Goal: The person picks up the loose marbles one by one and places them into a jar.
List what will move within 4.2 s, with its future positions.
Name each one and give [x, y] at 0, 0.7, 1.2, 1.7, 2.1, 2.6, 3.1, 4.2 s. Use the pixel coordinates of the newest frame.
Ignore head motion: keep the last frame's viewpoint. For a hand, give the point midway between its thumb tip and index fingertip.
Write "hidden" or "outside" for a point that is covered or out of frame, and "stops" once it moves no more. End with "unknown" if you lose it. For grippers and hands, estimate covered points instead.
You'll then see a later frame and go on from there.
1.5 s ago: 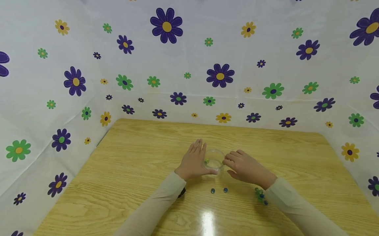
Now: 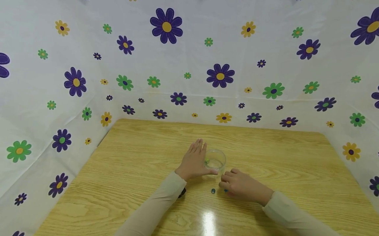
right hand: [216, 186] [216, 187] [216, 187] [217, 186] [219, 182] [218, 174] [216, 166] [213, 159]

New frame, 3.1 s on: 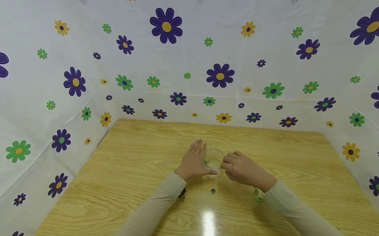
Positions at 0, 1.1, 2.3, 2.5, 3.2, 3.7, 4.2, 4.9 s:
blue marble: hidden hidden [248, 135] [247, 131] [247, 128] stops
green marble: hidden hidden [235, 127] [233, 127] [206, 124] stops
right hand: [216, 166] [213, 159] [214, 161] [214, 161] [214, 163] [212, 169] [207, 178] [204, 187]

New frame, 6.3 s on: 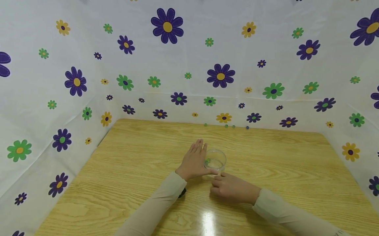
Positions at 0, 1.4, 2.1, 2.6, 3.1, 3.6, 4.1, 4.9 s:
green marble: hidden [262, 198] [262, 193] [260, 187] [259, 176] hidden hidden [239, 129]
right hand: [208, 188] [215, 177] [215, 159] [214, 157] [217, 156] [221, 155] [231, 157] [245, 166]

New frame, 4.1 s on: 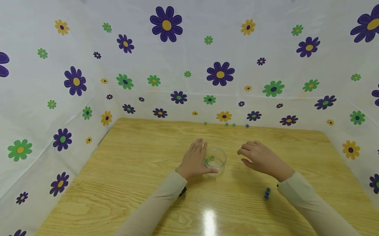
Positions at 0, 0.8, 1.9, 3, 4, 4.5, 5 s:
right hand: [231, 155] [245, 165] [252, 172] [257, 178] [256, 185] stops

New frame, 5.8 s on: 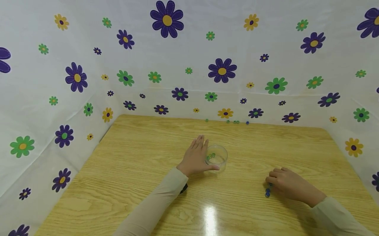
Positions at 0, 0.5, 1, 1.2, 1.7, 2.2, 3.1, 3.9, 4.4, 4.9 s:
right hand: [259, 181] [258, 182] [258, 180] [258, 176] [255, 168] [248, 161] [231, 155] [217, 152] stops

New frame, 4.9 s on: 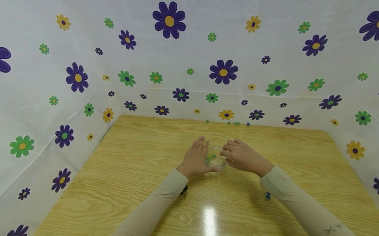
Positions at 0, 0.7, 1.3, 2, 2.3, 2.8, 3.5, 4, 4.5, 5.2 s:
right hand: [216, 155] [230, 157] [243, 161] [253, 174] [256, 179] [257, 183] [257, 185] stops

